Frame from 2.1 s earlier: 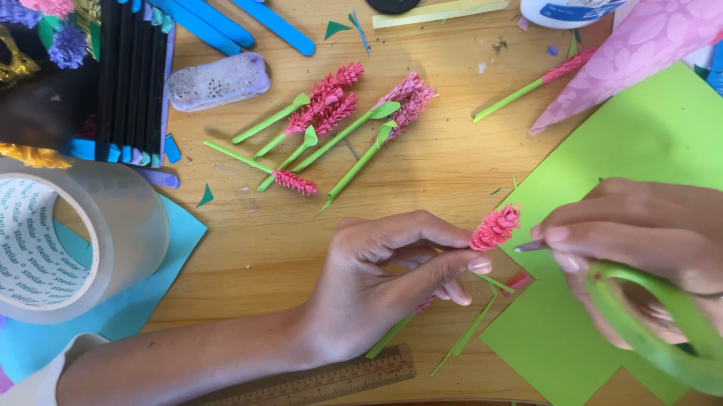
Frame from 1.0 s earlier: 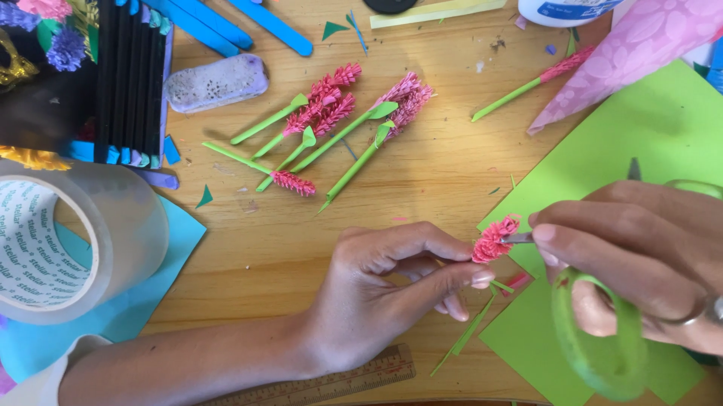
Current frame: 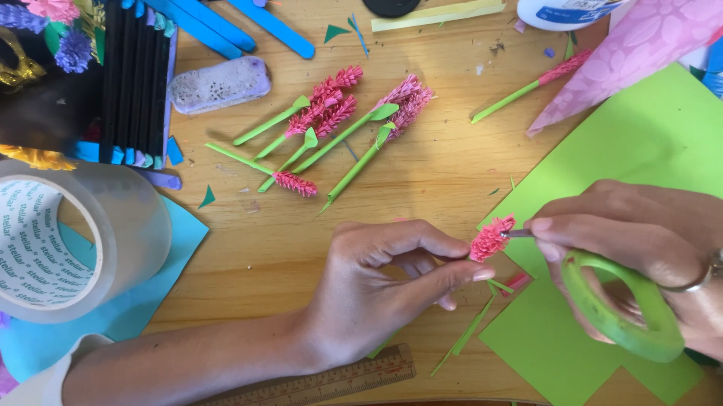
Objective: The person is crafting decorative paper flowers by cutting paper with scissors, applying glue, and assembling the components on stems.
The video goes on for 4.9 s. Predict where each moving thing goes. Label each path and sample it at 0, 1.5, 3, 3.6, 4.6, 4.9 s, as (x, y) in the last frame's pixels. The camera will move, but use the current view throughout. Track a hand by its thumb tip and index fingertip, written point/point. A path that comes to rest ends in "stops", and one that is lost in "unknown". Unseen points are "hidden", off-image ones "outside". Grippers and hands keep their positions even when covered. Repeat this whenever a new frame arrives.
pink paper flower with green stem: (483, 247) (482, 251) (480, 249) (480, 248) (479, 227) (481, 226)
green-handled scissors: (610, 265) (611, 281) (620, 277) (623, 271) (619, 254) (610, 261)
left hand: (477, 282)/(473, 261) (486, 290)/(467, 272) (488, 283)/(453, 271) (484, 280)/(453, 271) (473, 267)/(464, 242) (473, 264)/(470, 242)
right hand: (564, 255)/(556, 265) (564, 259)/(542, 224) (592, 278)/(539, 240) (582, 277)/(545, 228) (543, 208)/(593, 285) (569, 253)/(541, 210)

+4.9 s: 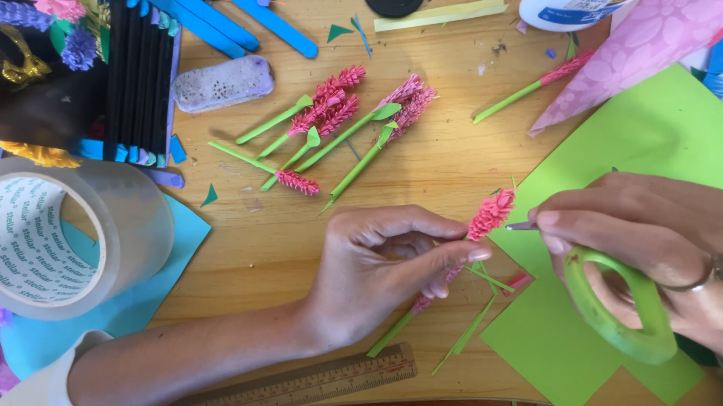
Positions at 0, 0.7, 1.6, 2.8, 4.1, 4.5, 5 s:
pink paper flower with green stem: (482, 224) (490, 232) (493, 236) (505, 251) (509, 255) (507, 247) (511, 245)
green-handled scissors: (610, 259) (606, 282) (596, 275) (595, 300) (613, 296) stops
left hand: (474, 262)/(471, 240) (479, 271)/(480, 246) (481, 282)/(488, 254) (492, 296)/(507, 265) (493, 301)/(508, 270) (491, 282)/(510, 270) (490, 278)/(513, 278)
right hand: (570, 252)/(542, 209) (564, 256)/(539, 228) (572, 270)/(541, 229) (549, 312)/(535, 271) (567, 286)/(541, 261) (575, 272)/(556, 258) (570, 263)/(549, 249)

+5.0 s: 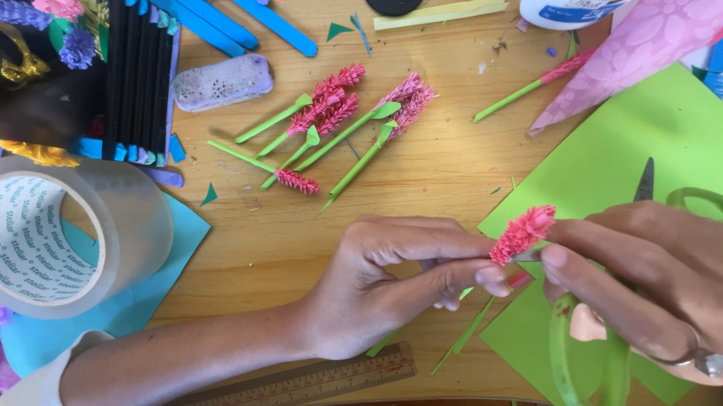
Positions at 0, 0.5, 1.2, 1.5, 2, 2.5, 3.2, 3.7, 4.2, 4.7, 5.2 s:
pink paper flower with green stem: (509, 246) (494, 213) (521, 196) (633, 193) (627, 249) (640, 248) (611, 236) (605, 227) (593, 243) (601, 251) (573, 243)
green-handled scissors: (616, 293) (634, 245) (671, 286) outside (722, 331) outside (722, 326) (722, 335) outside outside outside
left hand: (489, 280)/(511, 279) (471, 245)/(509, 225) (525, 252)/(524, 233) (627, 261)/(678, 183) unknown
right hand: (570, 264)/(548, 250) (579, 228)/(574, 203) (515, 277)/(526, 236) (589, 288)/(548, 265) (562, 292)/(531, 275) (598, 285)/(565, 274) (582, 254)/(590, 263) (554, 267)/(585, 256) (544, 278)/(582, 280) (567, 266)/(616, 270) (558, 257)/(604, 270)

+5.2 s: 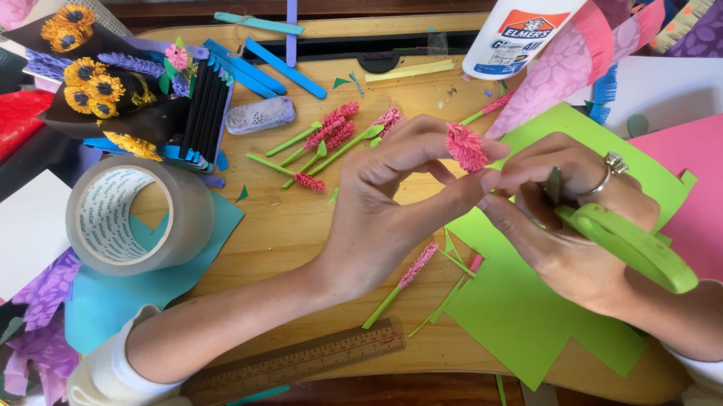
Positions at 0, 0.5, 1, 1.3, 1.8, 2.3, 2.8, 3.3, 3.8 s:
pink paper flower with green stem: (471, 158) (489, 153) (503, 147) (510, 163) stops
green-handled scissors: (578, 217) (588, 213) (636, 200) (600, 207) (590, 201) (570, 212) (574, 205) (564, 218) (581, 207)
left hand: (492, 182)/(497, 164) (498, 201)/(500, 161) (493, 190)/(506, 164) (498, 202)/(510, 184) (501, 198)/(515, 192) (495, 198)/(512, 189) (495, 198)/(509, 189) (497, 202)/(509, 196) (499, 202)/(505, 188)
right hand: (479, 187)/(502, 186) (491, 184)/(517, 183) (583, 174)/(585, 154) (541, 178)/(550, 175) (533, 173)/(546, 175) (514, 176)/(527, 184) (523, 169)/(535, 173) (526, 178)/(523, 179) (529, 165)/(543, 173)

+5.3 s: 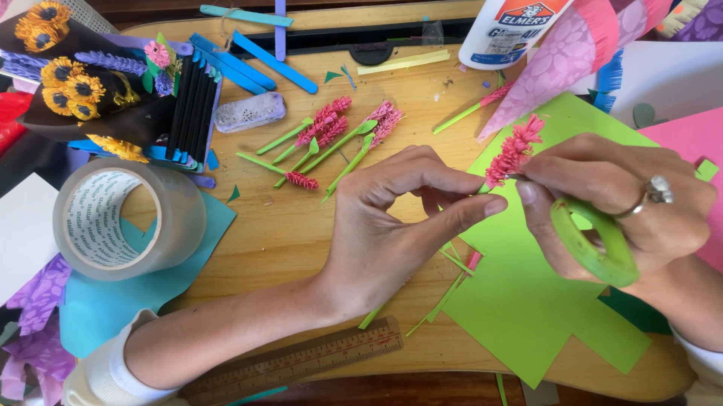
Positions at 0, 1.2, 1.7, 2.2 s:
green-handled scissors: (574, 208) (574, 213) (600, 220) (587, 182)
right hand: (519, 165)/(527, 176) (516, 167)/(525, 178) (518, 195)/(519, 175) (496, 177)/(527, 173)

